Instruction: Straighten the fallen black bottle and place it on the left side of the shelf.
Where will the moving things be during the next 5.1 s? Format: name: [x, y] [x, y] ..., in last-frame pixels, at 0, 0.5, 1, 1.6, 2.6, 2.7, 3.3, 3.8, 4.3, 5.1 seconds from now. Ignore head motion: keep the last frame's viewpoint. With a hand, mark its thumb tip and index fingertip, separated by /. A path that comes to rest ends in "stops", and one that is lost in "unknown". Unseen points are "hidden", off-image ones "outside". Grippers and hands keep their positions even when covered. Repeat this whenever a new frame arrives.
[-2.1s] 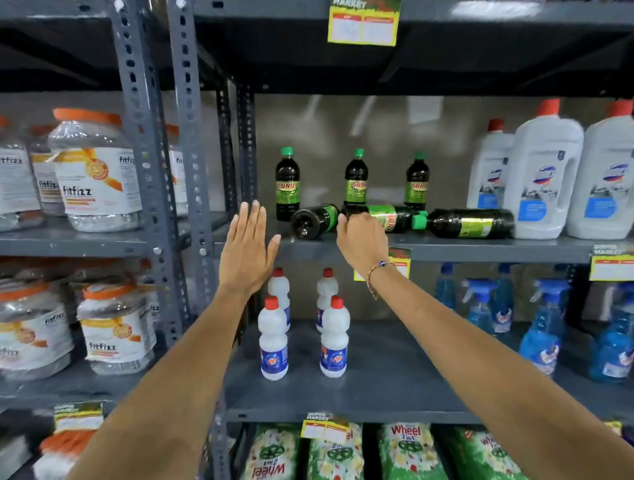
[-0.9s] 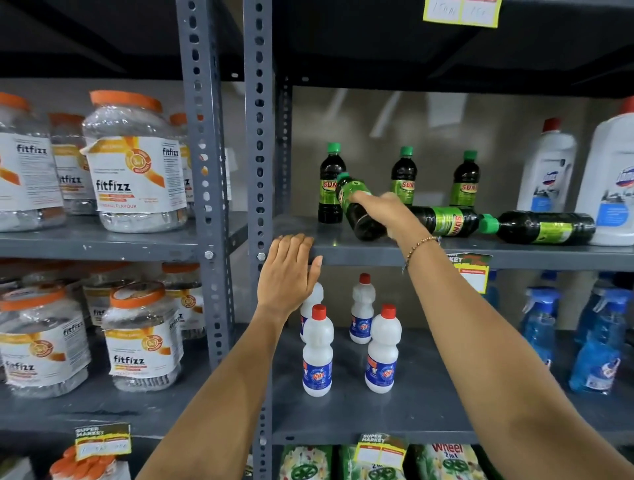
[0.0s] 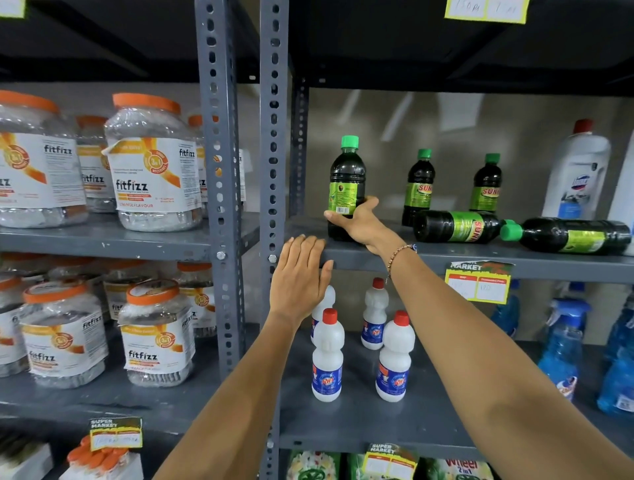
left hand: [325, 258]/[314, 243] [325, 258]/[314, 242] [325, 259]/[314, 244] [325, 259]/[314, 243] [326, 260]/[314, 244] [326, 260]/[315, 243] [328, 256]/[317, 246] [343, 225]/[330, 211] [345, 230]/[339, 218] [359, 216]/[358, 228]
right hand: [325, 215]/[355, 204] [327, 228]/[358, 208] [333, 229]/[359, 210] [332, 227]/[359, 210] [333, 230]/[361, 212] [330, 228]/[361, 211] [328, 225]/[355, 217] [357, 223]/[363, 220] [359, 228]/[361, 222] [409, 221]/[406, 230]

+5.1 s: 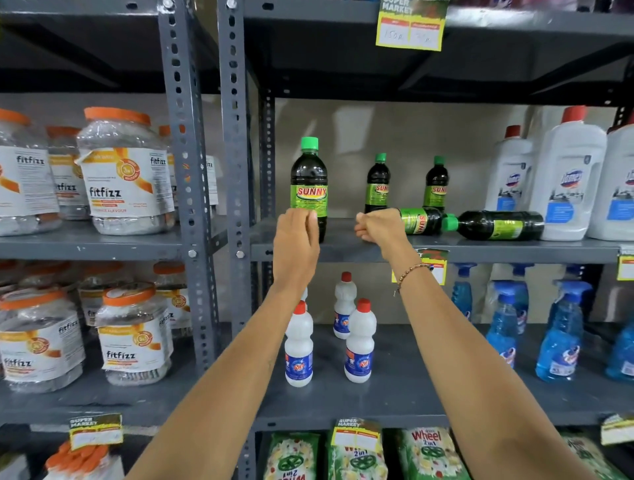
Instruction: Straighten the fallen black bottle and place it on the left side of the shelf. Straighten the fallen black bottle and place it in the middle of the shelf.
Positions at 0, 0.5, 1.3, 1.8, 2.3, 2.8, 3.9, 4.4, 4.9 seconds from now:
black Sunny bottle with green cap: [416, 221] [416, 221] [393, 226] [407, 225] [390, 192] stops
left hand: [310, 214]/[312, 224] [361, 251]/[351, 245] [358, 251]/[350, 241] [359, 252]/[351, 242] [359, 254]/[350, 242] [359, 253]/[350, 241] [360, 255]/[350, 243] [384, 219]/[372, 207] [398, 222]/[387, 216]
right hand: [359, 217]/[357, 225] [404, 202]/[412, 211] [383, 201]/[390, 206] [388, 216]/[397, 220] [369, 208]/[398, 195] [378, 224]/[398, 211] [379, 223]/[403, 207] [408, 221]/[418, 212] [405, 222]/[403, 217]

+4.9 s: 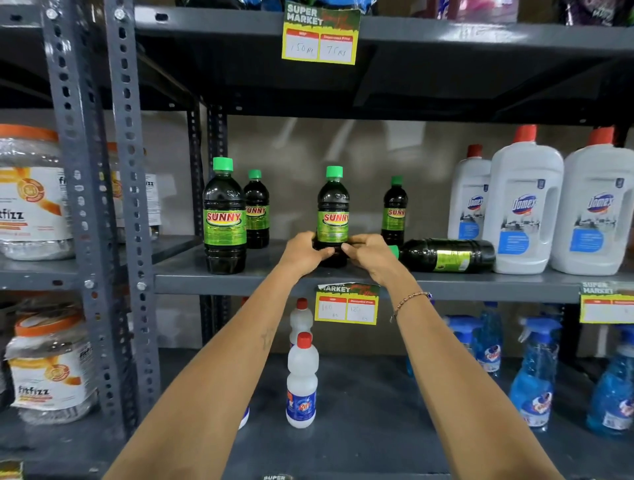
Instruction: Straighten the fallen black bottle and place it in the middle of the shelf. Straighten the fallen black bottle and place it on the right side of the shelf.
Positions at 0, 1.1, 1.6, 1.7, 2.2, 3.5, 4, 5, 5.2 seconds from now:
black Sunny bottle with green cap: [444, 255] [444, 255] [444, 255] [444, 255] [445, 255] [426, 220] stops
left hand: [333, 250]/[325, 242] [328, 258]/[321, 245] [394, 274]/[389, 270] [405, 284]/[393, 271] [403, 285]/[388, 272] [404, 289]/[390, 275] stops
right hand: [344, 249]/[346, 243] [349, 255]/[354, 248] [429, 249]/[429, 229] [445, 257]/[444, 224] [444, 268]/[436, 234] [408, 253]/[433, 235] [401, 254]/[428, 236] [397, 260]/[419, 245] [397, 260]/[420, 245]

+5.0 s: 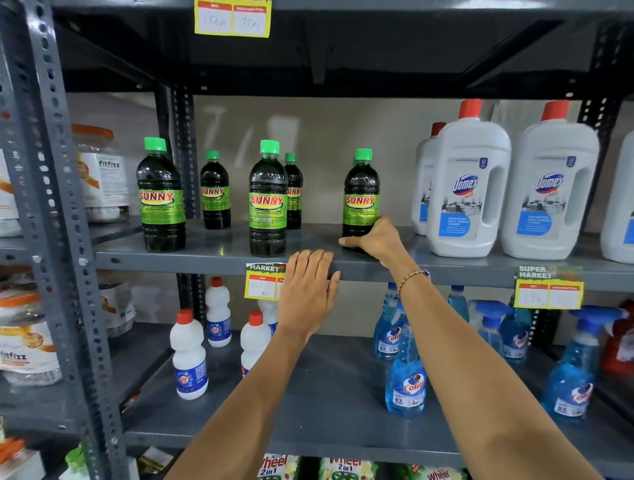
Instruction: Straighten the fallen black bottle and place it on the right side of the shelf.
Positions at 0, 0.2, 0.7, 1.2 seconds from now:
left hand: [334, 271]/[325, 256] [334, 271]/[326, 256] [343, 225]/[333, 213] [358, 235]/[349, 222]
right hand: [337, 242]/[367, 227] [337, 241]/[368, 226] [357, 233]/[371, 223] [365, 235]/[368, 227]

